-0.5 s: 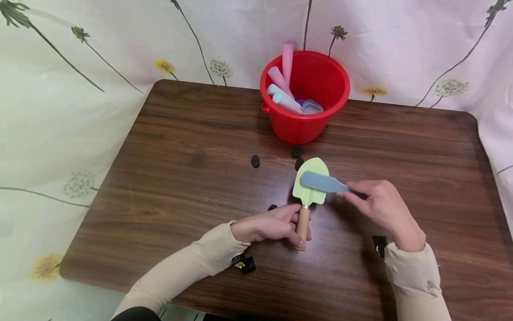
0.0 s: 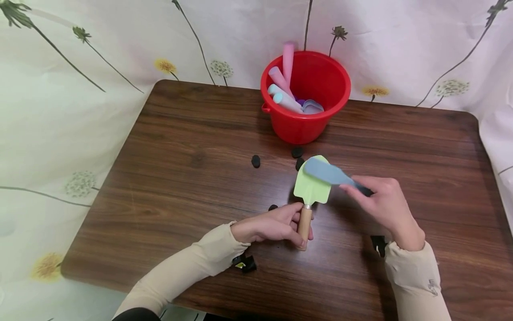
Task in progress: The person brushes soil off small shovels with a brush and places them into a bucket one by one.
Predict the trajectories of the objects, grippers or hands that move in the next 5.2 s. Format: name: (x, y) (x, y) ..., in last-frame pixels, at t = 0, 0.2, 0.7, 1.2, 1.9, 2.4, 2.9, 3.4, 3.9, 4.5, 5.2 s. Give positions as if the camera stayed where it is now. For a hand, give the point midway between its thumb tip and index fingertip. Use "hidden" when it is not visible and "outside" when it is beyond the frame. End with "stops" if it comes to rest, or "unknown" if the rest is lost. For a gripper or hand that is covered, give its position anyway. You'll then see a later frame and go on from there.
blue brush: (337, 177) (325, 193) (329, 183) (342, 168) (335, 188) (345, 166) (321, 195) (334, 170) (324, 191) (333, 176) (321, 193)
right hand: (333, 186) (324, 201) (325, 188) (335, 178) (334, 193) (343, 176) (319, 205) (331, 178) (323, 198) (331, 182) (319, 200)

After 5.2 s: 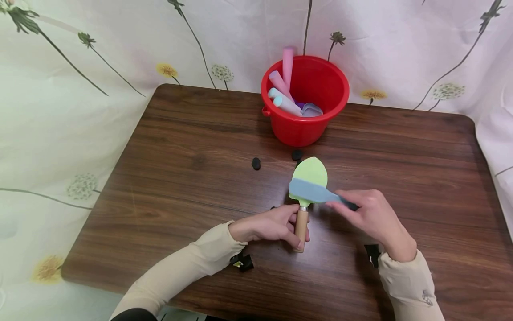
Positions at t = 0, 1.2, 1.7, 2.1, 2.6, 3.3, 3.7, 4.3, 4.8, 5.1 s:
blue brush: (321, 194) (319, 195) (322, 189) (336, 168) (318, 197) (326, 181) (321, 195) (329, 178) (324, 193) (330, 178)
right hand: (319, 201) (318, 203) (318, 197) (333, 177) (316, 204) (323, 190) (317, 202) (325, 186) (320, 200) (326, 185)

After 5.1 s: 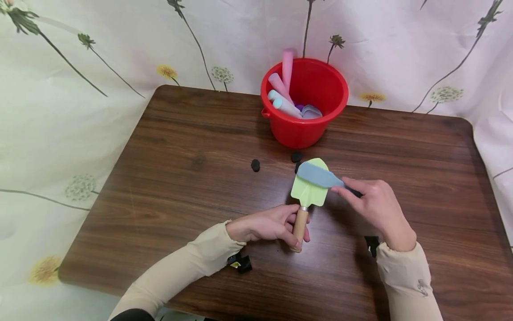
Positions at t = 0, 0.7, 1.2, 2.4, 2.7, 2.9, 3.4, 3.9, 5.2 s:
green shovel with wooden handle: (305, 202) (304, 198) (298, 190) (304, 189) (304, 189) (304, 190) (305, 189) (306, 195) (308, 197)
blue brush: (329, 180) (347, 166) (351, 164) (349, 172) (338, 186) (335, 188) (330, 193) (331, 190) (319, 187)
left hand: (294, 235) (293, 228) (293, 217) (296, 215) (298, 216) (298, 217) (298, 218) (299, 222) (298, 226)
right hand: (325, 186) (340, 175) (345, 176) (342, 184) (333, 196) (330, 198) (326, 202) (326, 198) (315, 193)

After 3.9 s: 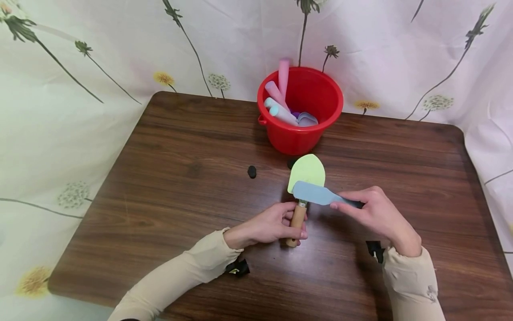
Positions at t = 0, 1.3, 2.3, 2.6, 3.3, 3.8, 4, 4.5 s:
blue brush: (327, 196) (315, 193) (315, 199) (330, 177) (325, 202) (338, 174) (337, 173) (321, 191)
left hand: (296, 228) (295, 232) (294, 234) (295, 238) (292, 232) (292, 239) stops
right hand: (323, 204) (312, 198) (312, 205) (326, 186) (321, 208) (333, 184) (330, 185) (317, 199)

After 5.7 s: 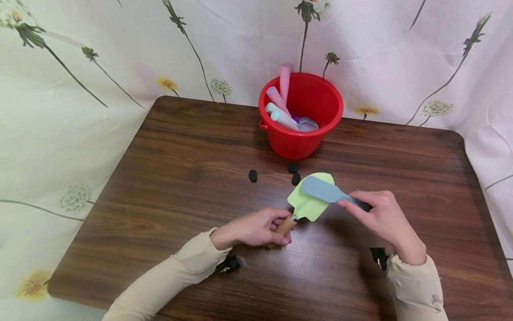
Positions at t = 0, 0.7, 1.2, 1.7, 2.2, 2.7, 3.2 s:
green shovel with wooden handle: (301, 210) (289, 190) (275, 116) (288, 106) (302, 126) stops
blue brush: (335, 194) (356, 182) (356, 187) (360, 190) (365, 192) (360, 196) (353, 212)
left hand: (281, 237) (265, 210) (246, 131) (259, 112) (260, 108) (242, 134) (232, 156)
right hand: (331, 205) (353, 193) (353, 198) (356, 200) (363, 200) (361, 203) (350, 227)

